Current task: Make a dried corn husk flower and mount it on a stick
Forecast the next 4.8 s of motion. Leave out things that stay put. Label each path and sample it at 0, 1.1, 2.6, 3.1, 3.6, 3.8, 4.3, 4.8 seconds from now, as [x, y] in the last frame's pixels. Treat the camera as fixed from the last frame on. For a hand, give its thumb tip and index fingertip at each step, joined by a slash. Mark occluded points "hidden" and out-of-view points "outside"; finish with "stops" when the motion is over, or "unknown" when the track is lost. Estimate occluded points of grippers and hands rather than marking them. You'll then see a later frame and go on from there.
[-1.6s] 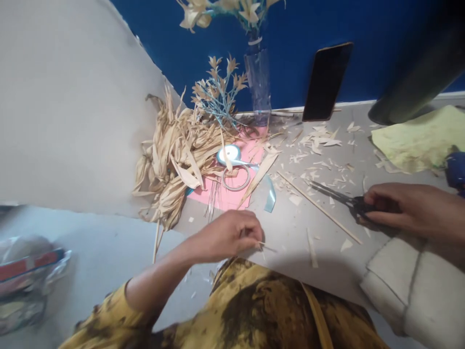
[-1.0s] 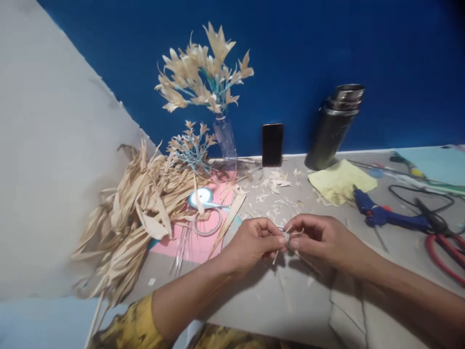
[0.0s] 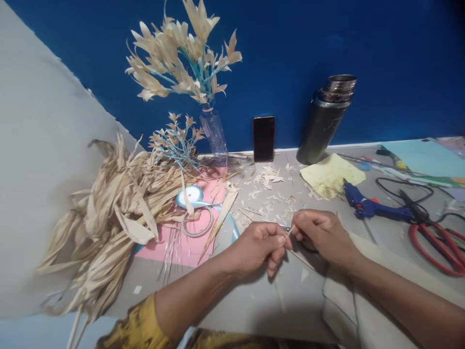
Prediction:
thin corn husk strip: [289, 234] [285, 227] [282, 231] [277, 234] [281, 235] [283, 231] [280, 233] [278, 230]
left hand: [295, 240]/[291, 251] [288, 232]/[286, 241] [288, 232]/[275, 227] [279, 233]/[275, 231] [285, 233]/[270, 228] [287, 234]/[271, 226] [282, 234]/[276, 233] [275, 232]/[282, 235]
right hand: [292, 213]/[295, 237] [291, 212]/[299, 226] [281, 236]/[279, 238] [281, 237]/[281, 244] [285, 240]/[279, 236] [287, 234]/[282, 235] [277, 240]/[284, 243] [276, 233]/[278, 235]

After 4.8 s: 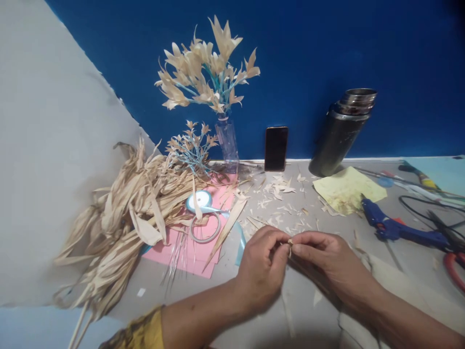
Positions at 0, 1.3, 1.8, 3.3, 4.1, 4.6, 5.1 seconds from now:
thin corn husk strip: [290, 243] [291, 247] [289, 245] [292, 244] [294, 252] [293, 241] [295, 247]
left hand: [286, 246]/[294, 249] [291, 245]/[295, 250] [287, 237]/[286, 241] [293, 244]/[289, 250] [301, 249]/[293, 261] [294, 241]/[290, 248] [301, 251]/[290, 256]
right hand: [288, 247]/[289, 249] [292, 254]/[286, 252] [288, 254]/[286, 256] [303, 245]/[292, 240] [297, 250]/[297, 256] [311, 239]/[297, 237] [303, 245]/[296, 251]

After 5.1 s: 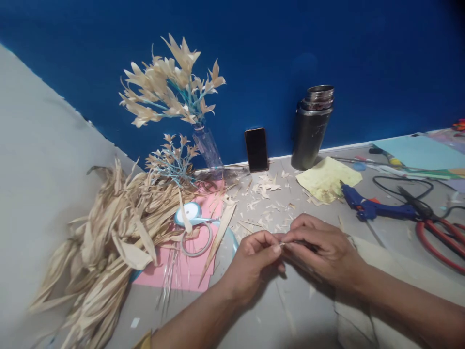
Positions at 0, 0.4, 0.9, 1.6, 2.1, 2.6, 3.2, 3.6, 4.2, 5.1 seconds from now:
left hand: [286, 248]/[278, 254] [284, 246]/[277, 255] [270, 231]/[266, 236] [278, 233]/[282, 237] [279, 238]/[268, 247] [278, 238]/[268, 253] [281, 238]/[286, 232] [279, 241]/[276, 247] [279, 241]/[281, 245] [286, 245]/[280, 258]
right hand: [289, 241]/[283, 248] [290, 240]/[279, 242] [288, 236]/[290, 247] [278, 245]/[284, 255] [276, 244]/[284, 265] [278, 246]/[278, 273] [276, 243]/[276, 261] [273, 246]/[278, 265] [282, 249]/[284, 253] [281, 243]/[285, 253]

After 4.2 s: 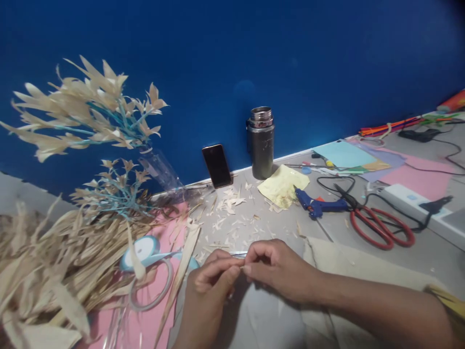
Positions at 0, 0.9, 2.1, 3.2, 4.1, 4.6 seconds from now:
thin corn husk strip: [242, 268] [229, 278] [233, 288] [234, 260] [265, 202] [268, 216]
left hand: [242, 266]/[245, 269] [246, 270]/[245, 286] [263, 285]/[244, 300] [255, 265]/[260, 279] [213, 262]/[225, 266] [198, 244]/[205, 245]
right hand: [246, 274]/[249, 277] [241, 269]/[248, 278] [245, 272]/[263, 281] [246, 262]/[252, 270] [273, 203]/[272, 211] [273, 219]/[279, 227]

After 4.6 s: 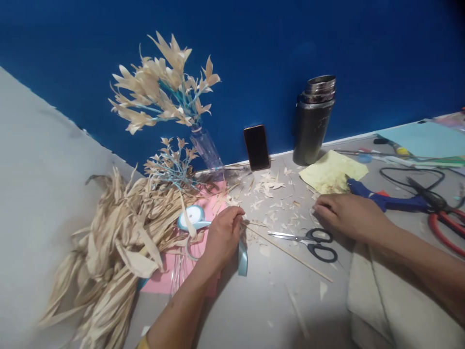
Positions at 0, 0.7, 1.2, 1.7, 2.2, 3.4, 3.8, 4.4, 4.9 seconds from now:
thin corn husk strip: [314, 202] [321, 193] [318, 196] [299, 209] [303, 215] stops
thin corn husk strip: [256, 224] [256, 224] [256, 224] [256, 224] [256, 229] [291, 246] [299, 253] [291, 244] [285, 240]
left hand: [239, 219]/[244, 220] [248, 223]/[252, 224] [249, 223]/[252, 225] [239, 221]/[247, 219] [244, 228]/[250, 229] [298, 251]/[291, 249] [304, 265]/[300, 271] [297, 251]/[288, 254] [283, 241]/[279, 246]
right hand: [314, 207]/[320, 216] [307, 212]/[318, 219] [312, 215]/[316, 221] [311, 215]/[315, 223] [306, 209]/[304, 208] [293, 236]/[292, 244] [294, 229]/[325, 253] [288, 235]/[292, 238] [288, 238]/[295, 238]

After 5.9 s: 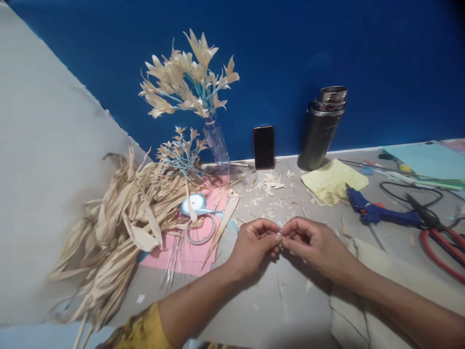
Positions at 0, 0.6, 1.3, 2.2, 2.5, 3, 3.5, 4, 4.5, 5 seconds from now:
thin corn husk strip: [280, 238] [280, 238] [283, 240] [283, 245] [284, 246] [282, 246] [282, 239] [285, 241] [283, 235] [280, 241]
left hand: [286, 237]/[279, 234] [282, 236]/[281, 236] [290, 245]/[281, 251] [284, 244]/[281, 252] [285, 243]/[283, 251] [284, 241]/[280, 246] [285, 237]/[278, 245] [284, 237]/[276, 241] [281, 234]/[275, 239] [275, 227]/[282, 238]
right hand: [283, 240]/[284, 240] [282, 239]/[282, 240] [291, 244]/[280, 246] [288, 242]/[292, 251] [288, 241]/[290, 255] [287, 240]/[287, 249] [291, 242]/[285, 246] [296, 233]/[294, 242] [294, 239]/[284, 228] [290, 241]/[281, 241]

